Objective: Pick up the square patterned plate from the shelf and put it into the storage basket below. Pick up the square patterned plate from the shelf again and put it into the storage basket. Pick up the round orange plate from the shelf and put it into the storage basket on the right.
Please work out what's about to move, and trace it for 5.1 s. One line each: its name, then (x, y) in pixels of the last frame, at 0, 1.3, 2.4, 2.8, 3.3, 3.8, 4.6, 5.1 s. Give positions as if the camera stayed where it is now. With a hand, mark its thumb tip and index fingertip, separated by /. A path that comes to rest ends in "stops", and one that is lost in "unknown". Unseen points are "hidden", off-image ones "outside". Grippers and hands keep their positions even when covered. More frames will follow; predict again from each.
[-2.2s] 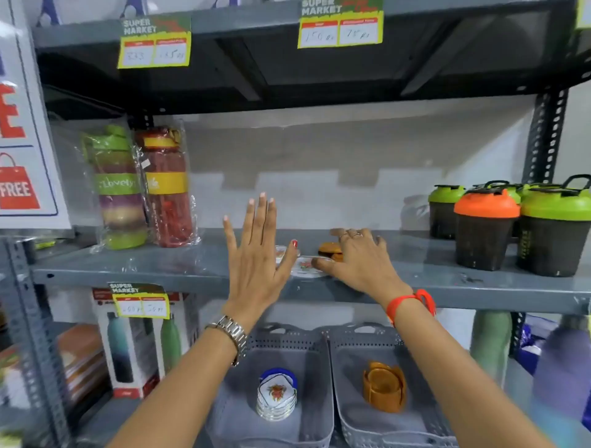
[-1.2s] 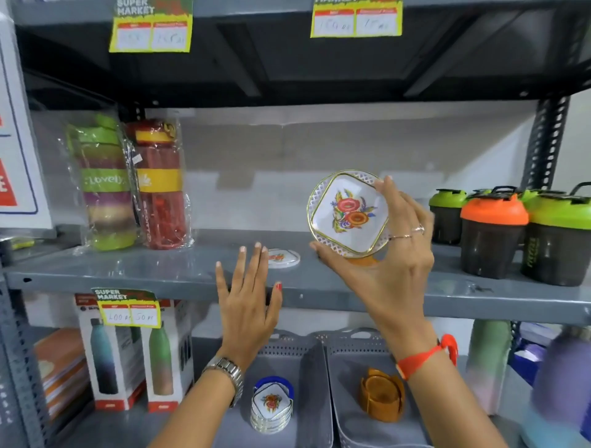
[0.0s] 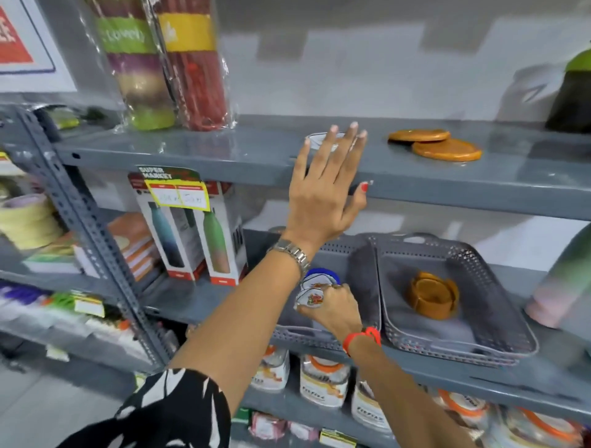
white floral patterned plate: (312, 297) (326, 286) (326, 286) (326, 286) hidden hidden hidden hidden
white floral patterned plate: (321, 141) (321, 141) outside (441, 185) (310, 293) (317, 283) (327, 283) (327, 283)
left hand: (365, 173)/(357, 132) (367, 168)/(356, 118) (364, 174)/(357, 124) (348, 173)/(336, 128) (346, 171)/(336, 129) (347, 171)/(339, 128) (347, 168)/(340, 122) (343, 171)/(335, 122)
right hand: (297, 304)/(321, 297) (364, 129)/(377, 116) (477, 4)/outside (415, 235)/(446, 165) (293, 299)/(313, 301) (304, 290)/(330, 272) (397, 202)/(405, 199) (400, 137)/(444, 121)

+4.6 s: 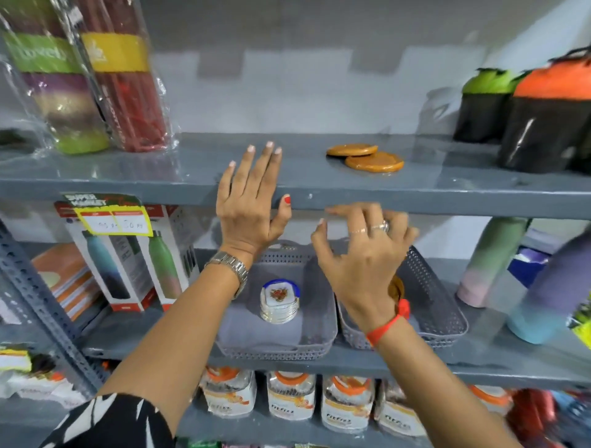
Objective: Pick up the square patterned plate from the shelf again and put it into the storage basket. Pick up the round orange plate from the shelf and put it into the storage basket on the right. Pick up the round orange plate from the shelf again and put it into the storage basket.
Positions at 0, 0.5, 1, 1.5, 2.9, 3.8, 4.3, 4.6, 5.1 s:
round orange plate: (352, 150) (343, 155) (360, 97) (455, 66) (378, 290) (415, 295) (415, 295) (415, 295) hidden
round orange plate: (374, 163) (374, 163) (374, 163) (374, 163) (374, 163) (364, 163) (425, 71) (467, 1) (381, 268)
left hand: (283, 186)/(272, 145) (280, 189)/(268, 146) (282, 186)/(267, 140) (327, 185)/(310, 134) (323, 187)/(307, 148) (320, 187)/(305, 146) (322, 183)/(306, 146) (322, 188)/(308, 149) (322, 191)/(310, 155)
right hand: (329, 215)/(335, 211) (330, 156)/(365, 140) (338, 130)/(389, 80) (402, 136)/(471, 64) (373, 285)/(388, 277) (351, 160)/(383, 155) (386, 104)/(473, 40) (418, 48)/outside (374, 289)/(385, 264)

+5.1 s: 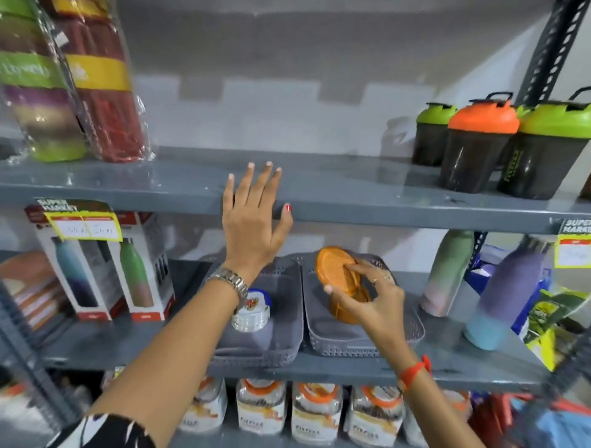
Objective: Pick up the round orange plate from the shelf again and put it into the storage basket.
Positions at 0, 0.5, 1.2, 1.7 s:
round orange plate: (338, 271) (349, 290) (346, 293) (343, 297)
right hand: (328, 289)/(342, 267) (394, 348)/(392, 350) (340, 311)/(347, 288) (344, 297)/(359, 285)

